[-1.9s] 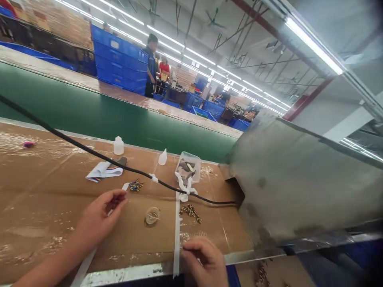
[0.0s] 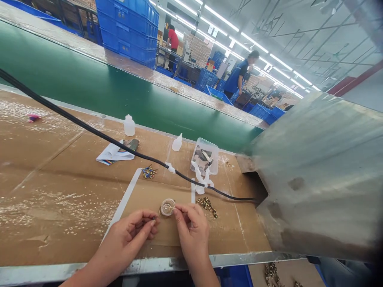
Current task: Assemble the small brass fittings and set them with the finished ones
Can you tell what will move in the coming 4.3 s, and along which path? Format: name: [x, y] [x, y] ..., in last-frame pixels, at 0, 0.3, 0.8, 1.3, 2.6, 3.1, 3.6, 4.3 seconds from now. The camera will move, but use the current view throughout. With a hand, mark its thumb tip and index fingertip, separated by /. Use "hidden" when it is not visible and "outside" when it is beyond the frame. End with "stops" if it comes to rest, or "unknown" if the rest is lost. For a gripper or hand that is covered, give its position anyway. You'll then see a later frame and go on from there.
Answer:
thin wooden toothpick: [172, 207] [173, 207] [179, 207] [167, 218] [174, 209] [177, 213] [167, 217] [162, 227]
right hand: [177, 210]/[173, 208] [181, 209]/[176, 211] [188, 207]/[183, 213] [181, 217]/[177, 224] [183, 211]/[180, 215] [188, 211]/[184, 217] [182, 213]/[178, 220] [175, 235]/[167, 238]

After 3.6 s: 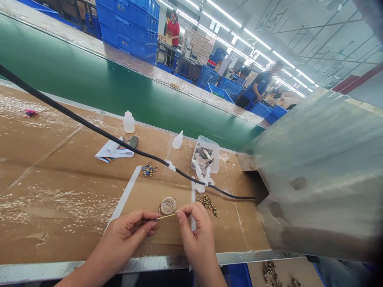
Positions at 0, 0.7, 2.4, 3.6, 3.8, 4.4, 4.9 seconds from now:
small dark blue connector piece: [156, 219] [155, 219] [159, 221] [165, 233] [164, 235] [166, 236] [166, 238]
small brass fitting: hidden hidden [215, 217] [172, 233] [169, 236] stops
thin wooden toothpick: [166, 216] [162, 226] [171, 208] stops
left hand: [156, 224]/[160, 221] [155, 223]/[159, 219] [161, 228]/[157, 220] [162, 235]/[169, 235] [162, 237]/[167, 237] [161, 238]/[167, 238] [161, 240]/[168, 241]
right hand: [182, 212]/[178, 219] [175, 234]/[167, 238] [216, 217]/[214, 217] [174, 233]/[169, 232] [170, 237]/[169, 239] stops

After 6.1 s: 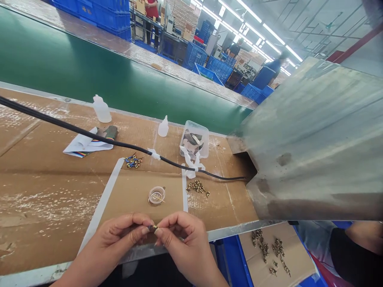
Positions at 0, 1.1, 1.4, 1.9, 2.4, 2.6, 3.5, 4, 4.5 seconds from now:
left hand: [149, 227]/[153, 229] [151, 228]/[154, 231] [151, 231]/[154, 233] [148, 236]/[156, 237] [150, 232]/[152, 243] [150, 231]/[153, 242] stops

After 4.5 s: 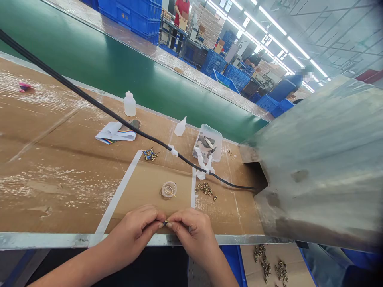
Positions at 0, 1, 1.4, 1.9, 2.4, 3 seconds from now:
small dark blue connector piece: [164, 223] [164, 223] [165, 219] [168, 218] [168, 217] [144, 173]
small brass fitting: [166, 222] [167, 223] [169, 220] [171, 217] [171, 217] [147, 172]
left hand: [161, 221]/[163, 230] [159, 221]/[164, 227] [162, 219]/[165, 223] [170, 215]/[162, 235] [170, 216]/[164, 235] [145, 176]/[143, 180]
right hand: [171, 224]/[164, 227] [173, 227]/[166, 224] [174, 225]/[168, 223] [175, 220]/[170, 220] [175, 219]/[169, 219] [194, 214]/[188, 213]

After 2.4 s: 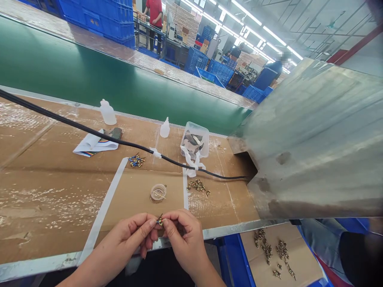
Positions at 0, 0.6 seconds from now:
small dark blue connector piece: [158, 221] [130, 181]
small brass fitting: [161, 220] [134, 180]
left hand: [159, 219]/[156, 239] [131, 184]/[130, 188]
right hand: [166, 221]/[160, 223] [185, 213]/[180, 213]

